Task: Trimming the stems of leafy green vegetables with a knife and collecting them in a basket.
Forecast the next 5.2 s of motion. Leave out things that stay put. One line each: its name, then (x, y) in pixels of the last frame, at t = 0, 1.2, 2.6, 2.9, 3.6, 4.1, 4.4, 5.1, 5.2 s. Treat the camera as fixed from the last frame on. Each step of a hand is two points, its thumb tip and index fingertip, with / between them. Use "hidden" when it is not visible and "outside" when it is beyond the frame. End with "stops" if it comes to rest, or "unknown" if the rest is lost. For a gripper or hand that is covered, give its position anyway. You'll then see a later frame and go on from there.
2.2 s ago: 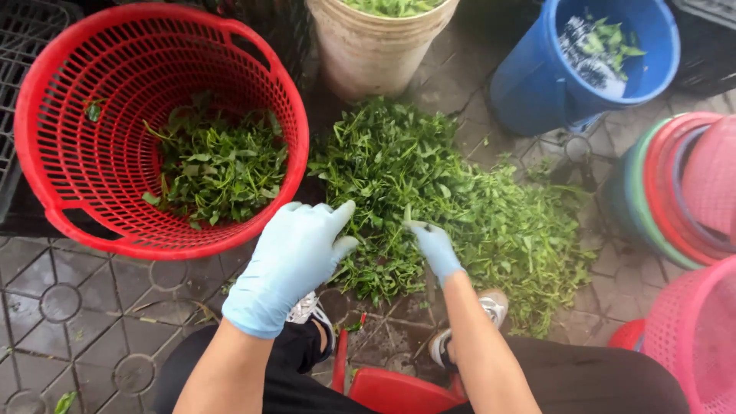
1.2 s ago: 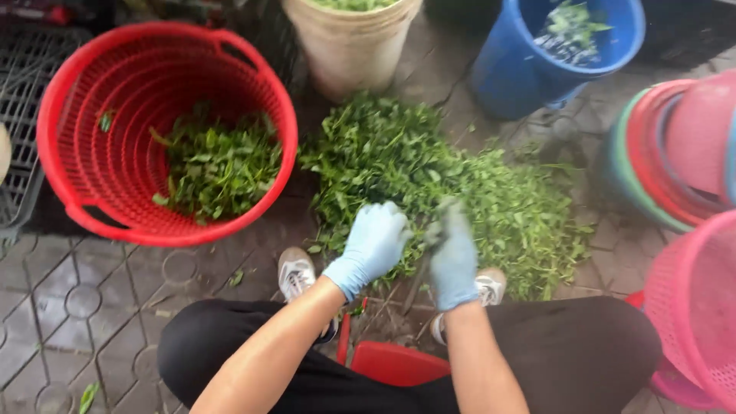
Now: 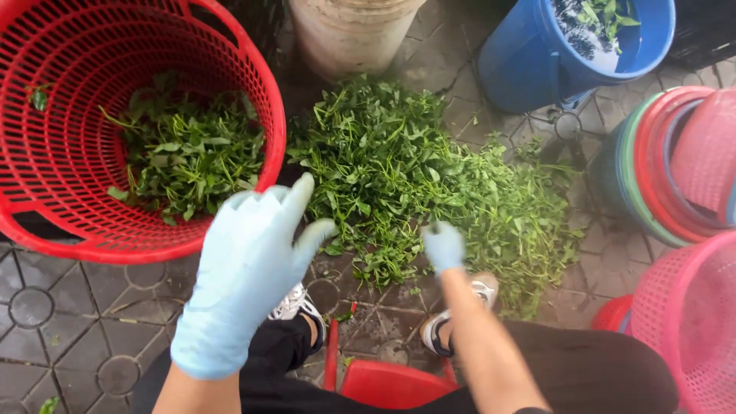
knife with dark handle: hidden (456, 258) (445, 310) (421, 291) (443, 290) (459, 289) (458, 289) (475, 291) (447, 301)
leafy green sprig: hidden (409, 252) (424, 248) (402, 245) (422, 258) (424, 241) (427, 247) (248, 183) hidden
left hand: (329, 226)/(305, 186) (397, 227)/(395, 228) (404, 234)/(403, 231) (391, 232)/(390, 229) (418, 255)/(418, 250) (423, 243)/(414, 234) (437, 256)/(430, 249) (258, 185)/(232, 173) (213, 176)/(161, 163)
right hand: (423, 230)/(422, 236) (422, 249)/(427, 237) (485, 237)/(443, 234) (418, 237)/(415, 234) (428, 255)/(433, 248) (464, 239)/(455, 246) (461, 240)/(446, 225) (503, 239)/(495, 245) (452, 252)/(449, 259)

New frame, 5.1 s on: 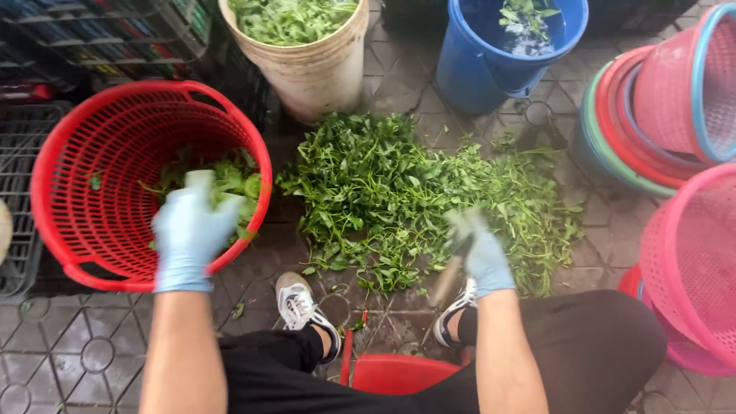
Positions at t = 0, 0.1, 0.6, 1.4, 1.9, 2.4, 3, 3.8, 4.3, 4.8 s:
knife with dark handle: (453, 267) (437, 286) (419, 267) (417, 238) (414, 266) (474, 246) (515, 233) (440, 232) (437, 248) (405, 271)
pile of pale green stem trimmings: (520, 213) (520, 213) (520, 213) (520, 213) (520, 213) (520, 213) (535, 198) stops
leafy green sprig: hidden hidden hidden hidden hidden hidden hidden (417, 187) (397, 227) (335, 220)
left hand: (241, 201)/(221, 196) (208, 201)/(170, 198) (282, 227)/(268, 190) (387, 231)/(382, 228) (372, 240)/(367, 245) (254, 220)/(235, 213) (284, 248)/(271, 214) (340, 244)/(333, 211) (397, 234)/(392, 228) (380, 237)/(381, 236)
right hand: (467, 214)/(461, 221) (433, 240)/(431, 246) (386, 252)/(382, 241) (404, 233)/(394, 235) (415, 205)/(413, 205) (367, 287)/(369, 285) (517, 206)/(524, 209) (427, 212)/(431, 213) (411, 229)/(413, 227) (410, 217)/(407, 220)

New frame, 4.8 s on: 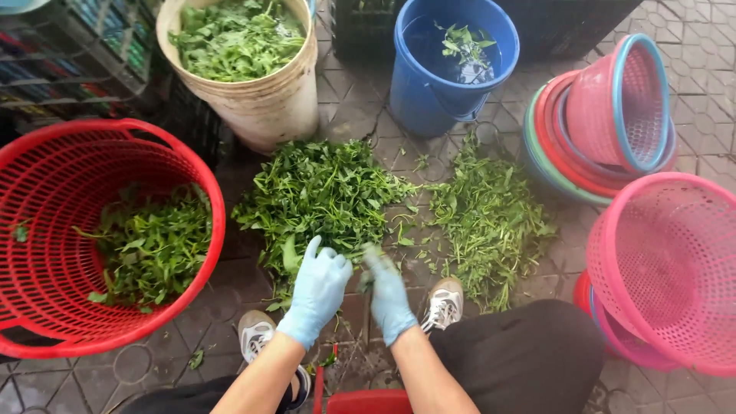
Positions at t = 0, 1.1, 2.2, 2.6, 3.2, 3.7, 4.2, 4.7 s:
knife with dark handle: (369, 301) (380, 281) (439, 241) (424, 254) (396, 279) (365, 307) (394, 265) (391, 261)
leafy green sprig: hidden hidden hidden (416, 216) (359, 252) (352, 264) hidden hidden
left hand: (342, 268)/(343, 268) (358, 246)/(357, 245) (239, 312)/(225, 267) (289, 266)/(279, 234) (348, 248)/(352, 252) (342, 276)/(336, 293) (207, 260)/(183, 241) (279, 271)/(266, 237)
right hand: (371, 246)/(368, 249) (367, 257)/(366, 260) (416, 228)/(406, 220) (422, 225)/(418, 227) (359, 277)/(350, 264) (364, 257)/(360, 252) (399, 231)/(399, 223) (379, 237)/(375, 232)

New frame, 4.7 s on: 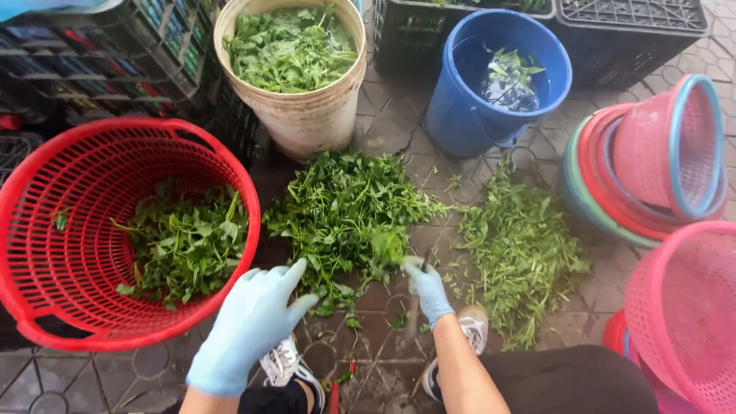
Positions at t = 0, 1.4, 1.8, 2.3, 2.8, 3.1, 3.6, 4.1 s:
knife with dark handle: (417, 287) (406, 325) (403, 321) (398, 313) (425, 331) (413, 326) (413, 326) (430, 310)
leafy green sprig: hidden hidden (376, 281) (384, 268) (375, 278) (368, 286) (371, 286) (286, 247)
left hand: (314, 298)/(302, 260) (257, 269)/(226, 252) (313, 295)/(301, 263) (388, 294)/(377, 284) (347, 295)/(346, 291) (345, 302)/(349, 300) (348, 299)/(351, 297) (257, 282)/(254, 279)
right hand: (407, 261)/(403, 256) (395, 280)/(398, 273) (381, 276)/(387, 276) (391, 281)/(394, 276) (411, 277)/(400, 273) (404, 271)/(402, 262) (394, 280)/(394, 272) (455, 269)/(449, 278)

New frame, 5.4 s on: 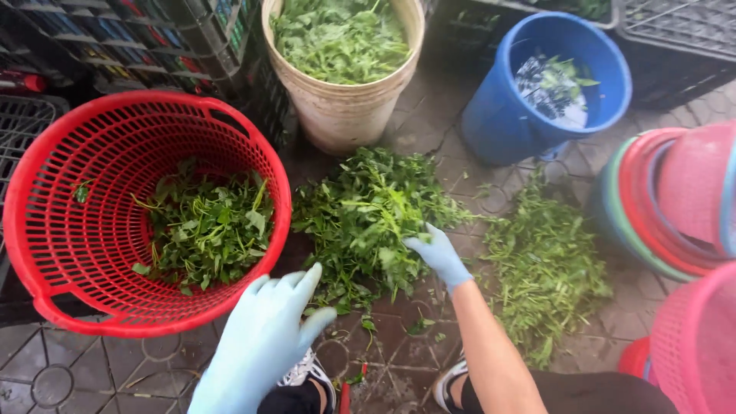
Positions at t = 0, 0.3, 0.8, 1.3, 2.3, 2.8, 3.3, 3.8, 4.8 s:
knife with dark handle: hidden hidden hidden hidden (488, 302) (432, 282) (460, 290) (474, 324) (432, 295)
bunch of leafy greens: (385, 228) (395, 280) (391, 299) (391, 299) (391, 299) (391, 299) (391, 299) (391, 299) hidden
leafy green sprig: hidden hidden hidden hidden hidden hidden (421, 286) (418, 269) hidden
left hand: (334, 313)/(317, 266) (358, 303)/(346, 264) (320, 318)/(309, 277) (345, 303)/(336, 267) (419, 281)/(420, 277) (316, 281)/(299, 245) (401, 273)/(407, 262) (408, 276)/(403, 273) (409, 301)/(418, 294)
right hand: (403, 240)/(421, 225) (407, 312)/(415, 290) (434, 275)/(441, 265) (406, 255)/(406, 248) (532, 251)/(508, 253) (434, 288)/(433, 277) (439, 294)/(439, 283) (485, 285)/(456, 267) (410, 300)/(412, 294)

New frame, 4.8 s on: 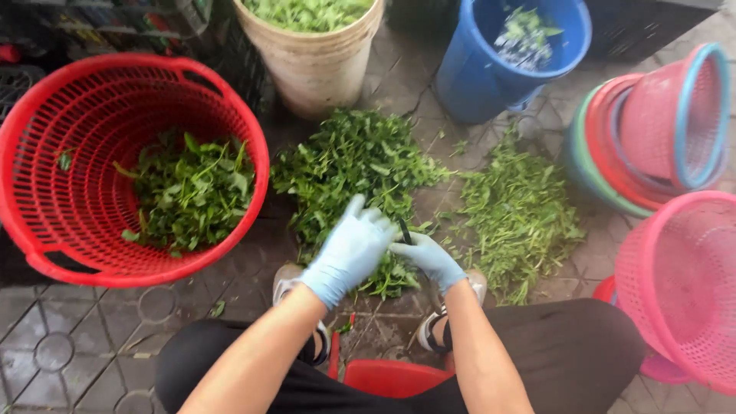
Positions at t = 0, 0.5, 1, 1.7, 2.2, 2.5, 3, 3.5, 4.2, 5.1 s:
knife with dark handle: (408, 239) hidden hidden (430, 253) (431, 264) (441, 262) (438, 254) (433, 263) (424, 261) (429, 278)
leafy green sprig: hidden (387, 227) (244, 177) hidden hidden hidden hidden hidden hidden hidden
leafy green sprig: hidden hidden hidden (402, 246) (397, 228) (411, 220) (413, 226) hidden hidden hidden
leafy green sprig: hidden hidden hidden hidden hidden hidden hidden hidden (385, 265) (400, 233)
left hand: (382, 238)/(390, 231) (376, 234)/(371, 237) (256, 183)/(224, 174) (392, 246)/(396, 236) (387, 233)/(386, 226) (366, 256)/(362, 254) (414, 230)/(410, 222) (386, 230)/(380, 237) (379, 232)/(373, 230) (389, 240)/(384, 231)
right hand: (388, 245)/(390, 240) (405, 232)/(409, 214) (412, 283)/(400, 274) (408, 260)/(408, 256) (414, 229)/(417, 219) (444, 221)/(442, 217) (440, 220)/(429, 218) (457, 212)/(446, 214) (410, 256)/(406, 261) (427, 232)/(416, 227)

